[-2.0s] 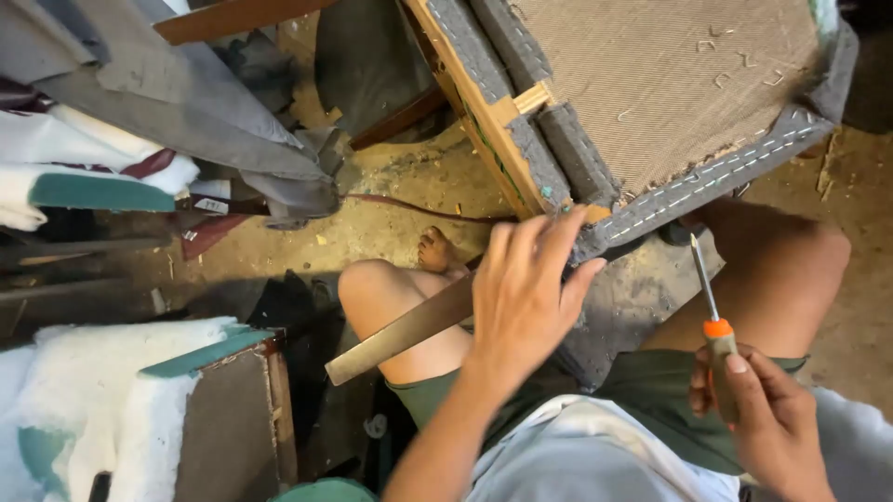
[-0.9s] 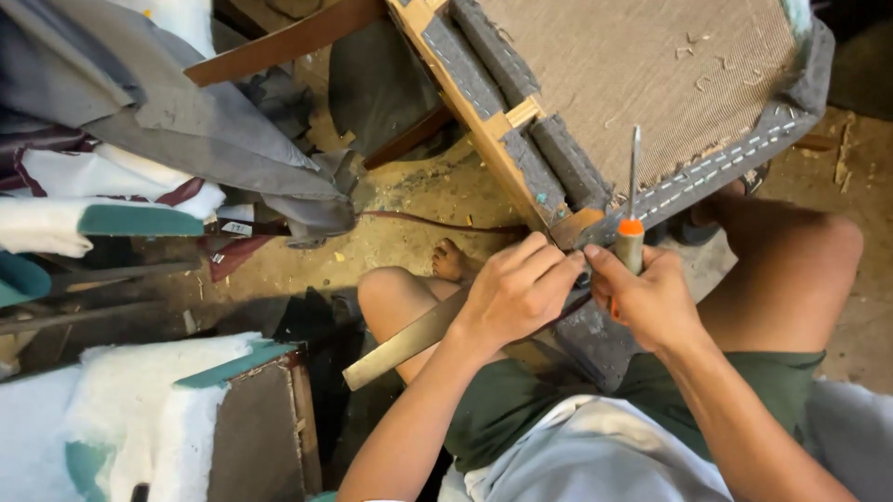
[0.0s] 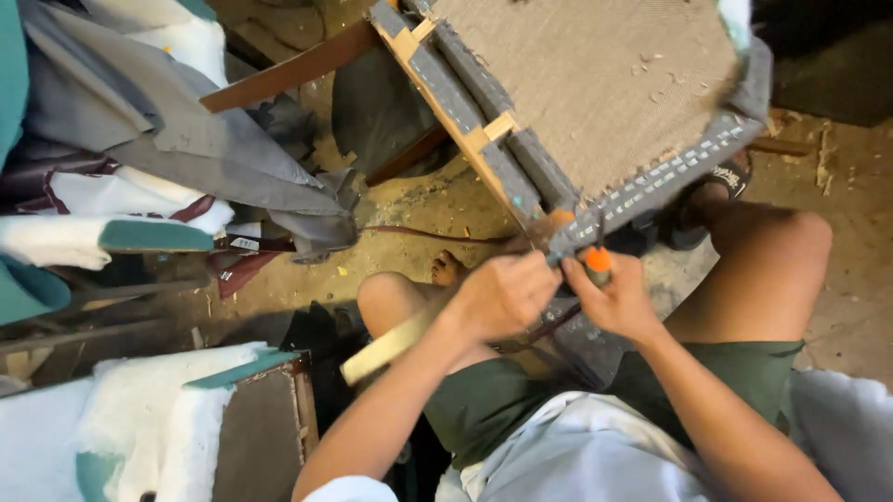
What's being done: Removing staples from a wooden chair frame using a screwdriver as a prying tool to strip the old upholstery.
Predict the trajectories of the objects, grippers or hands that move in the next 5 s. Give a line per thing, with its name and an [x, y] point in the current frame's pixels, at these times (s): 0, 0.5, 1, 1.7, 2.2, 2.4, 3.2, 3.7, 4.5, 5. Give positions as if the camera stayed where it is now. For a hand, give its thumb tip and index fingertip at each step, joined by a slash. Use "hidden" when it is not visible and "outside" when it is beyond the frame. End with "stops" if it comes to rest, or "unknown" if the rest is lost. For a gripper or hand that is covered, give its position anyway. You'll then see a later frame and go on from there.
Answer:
screwdriver with orange and grey handle: [596, 261] [668, 286] [684, 273] [661, 287] [663, 246] [667, 281] [663, 288] [658, 288] [666, 285] [654, 285]
left hand: [548, 281]/[547, 290] [560, 230]/[518, 249] [576, 260]/[502, 283] [578, 260]/[503, 274] [576, 262]/[497, 286] [578, 263]/[500, 286] [576, 263]/[503, 286] [573, 260]/[501, 284] [570, 262]/[500, 285] [568, 261]/[504, 279]
right hand: [573, 261]/[583, 285] [680, 324]/[697, 286] [718, 294]/[700, 265] [672, 313]/[675, 279] [687, 266]/[645, 257] [689, 304]/[685, 278] [682, 312]/[674, 291] [682, 308]/[660, 291] [696, 306]/[678, 281] [685, 305]/[658, 300]

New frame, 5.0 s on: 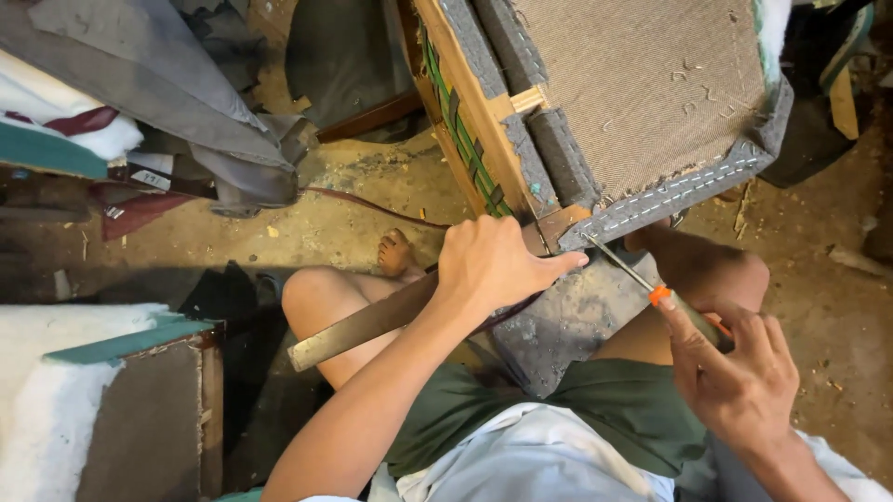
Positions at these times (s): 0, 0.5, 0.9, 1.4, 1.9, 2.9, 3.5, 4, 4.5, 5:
screwdriver with orange and grey handle: [659, 294] [658, 299] [653, 303] [714, 293] [664, 294] [642, 311] [606, 304] [698, 276] [685, 268] [645, 286]
left hand: [586, 257]/[504, 266] [586, 257]/[503, 267] [588, 253]/[503, 258] [492, 276]/[437, 150] [585, 258]/[500, 259] [576, 262]/[498, 258] [575, 260]/[497, 254] [575, 258]/[491, 261] [578, 260]/[497, 265] [579, 257]/[499, 257]
right hand: [685, 317]/[664, 310] [677, 318]/[660, 314] [668, 343]/[662, 300] [733, 335]/[719, 287] [695, 332]/[688, 287] [654, 333]/[650, 297] [625, 315]/[597, 322] [732, 291]/[687, 285] [733, 286]/[690, 267] [658, 301]/[654, 277]

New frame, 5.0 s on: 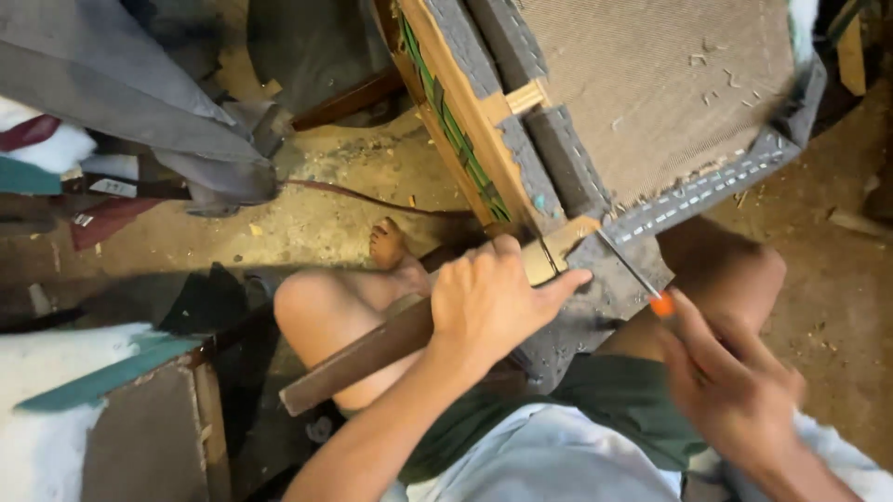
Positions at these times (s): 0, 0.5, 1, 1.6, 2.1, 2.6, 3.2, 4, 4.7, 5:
screwdriver with orange and grey handle: [661, 304] [679, 307] [693, 304] [654, 323] [644, 301] [673, 301] [633, 316] [616, 300] [698, 316] [706, 309]
wooden chair with grey upholstery: [580, 110] [583, 110] [575, 115] [576, 112] [590, 107] [574, 109] [611, 113] [619, 127] [645, 130] [617, 115]
left hand: [589, 274]/[500, 276] [588, 274]/[502, 280] [589, 279]/[503, 272] [587, 275]/[500, 265] [593, 276]/[504, 276] [588, 274]/[501, 272] [598, 280]/[504, 278] [600, 291]/[507, 266] [603, 263]/[533, 217] [608, 255]/[615, 258]
right hand: [676, 320]/[672, 296] [705, 339]/[692, 297] [740, 331]/[700, 298] [669, 337]/[667, 309] [654, 328]/[657, 288] [734, 347]/[675, 300] [636, 337]/[644, 309] [627, 315]/[620, 283] [714, 342]/[718, 309] [720, 340]/[728, 306]

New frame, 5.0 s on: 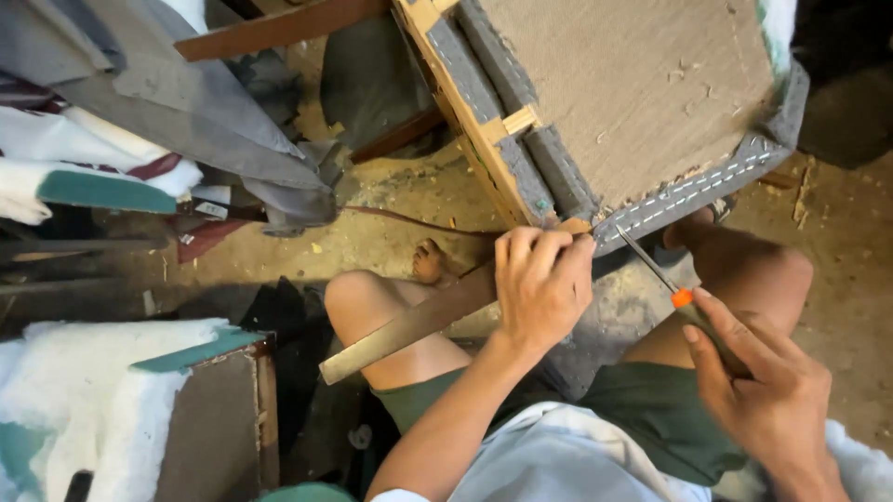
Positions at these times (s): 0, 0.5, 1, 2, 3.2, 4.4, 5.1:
screwdriver with orange and grey handle: [682, 298] [657, 306] [610, 303] [700, 319] [693, 305] [642, 309] [609, 314]
left hand: [584, 246]/[589, 248] [584, 275]/[585, 259] [568, 273]/[556, 283] [598, 247]/[612, 244] [576, 248]/[512, 270] [573, 250]/[508, 268] [570, 250]/[506, 267]
right hand: [697, 328]/[701, 295] [688, 335]/[657, 313] [634, 323]/[621, 292] [715, 359]/[717, 325] [722, 331]/[718, 295] [657, 313]/[627, 324] [616, 313]/[606, 356]

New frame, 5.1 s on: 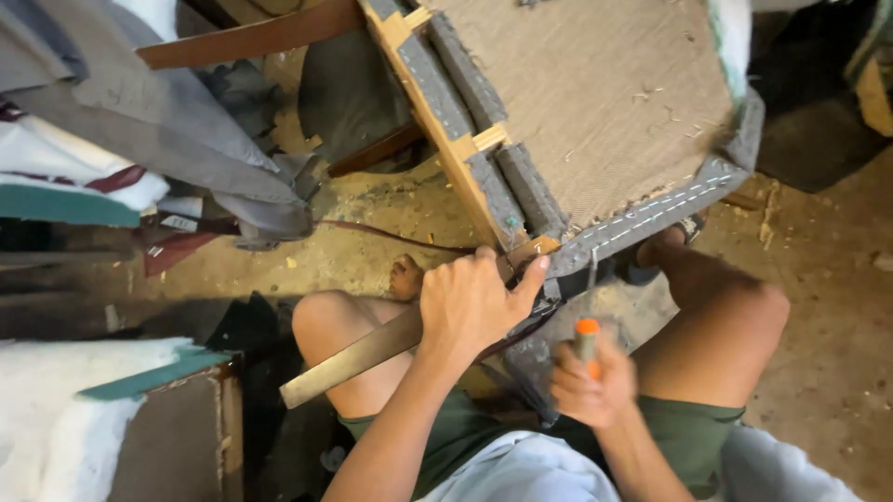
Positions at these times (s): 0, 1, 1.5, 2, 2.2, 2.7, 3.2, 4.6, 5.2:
screwdriver with orange and grey handle: [587, 329] [669, 294] [710, 290] [714, 297] [681, 293] [660, 305] [677, 301] [658, 303] [646, 302]
right hand: [595, 328]/[586, 372] [692, 320]/[681, 279] [768, 313]/[705, 265] [751, 328]/[713, 268] [700, 320]/[697, 285] [670, 348]/[674, 297] [720, 319]/[713, 306] [660, 339]/[672, 308] [650, 322]/[661, 288]

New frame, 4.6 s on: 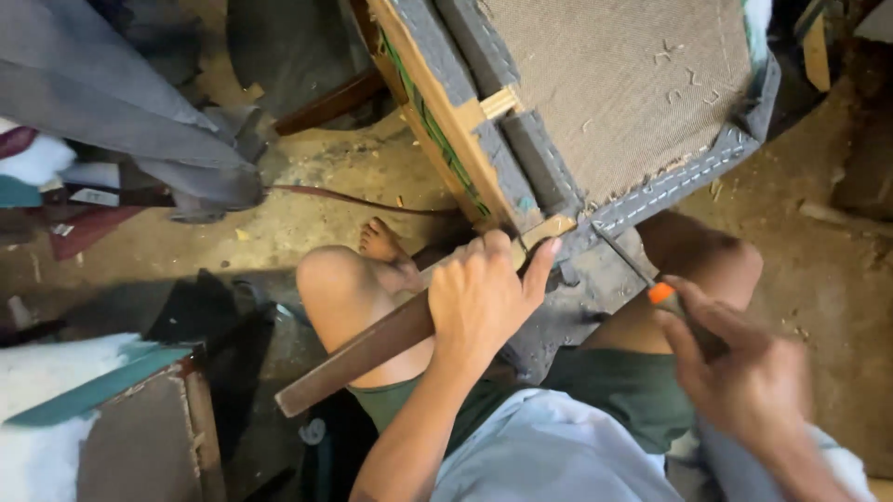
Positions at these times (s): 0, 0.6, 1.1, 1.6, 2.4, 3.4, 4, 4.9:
screwdriver with orange and grey handle: [660, 293] [650, 292] [620, 286] [660, 312] [661, 316] [673, 297] [640, 312] [614, 312]
right hand: [662, 329]/[674, 298] [654, 312]/[665, 279] [644, 290]/[618, 287] [680, 337]/[670, 298] [673, 338]/[671, 299] [682, 313]/[664, 321] [643, 328]/[659, 310] [635, 326]/[600, 321]

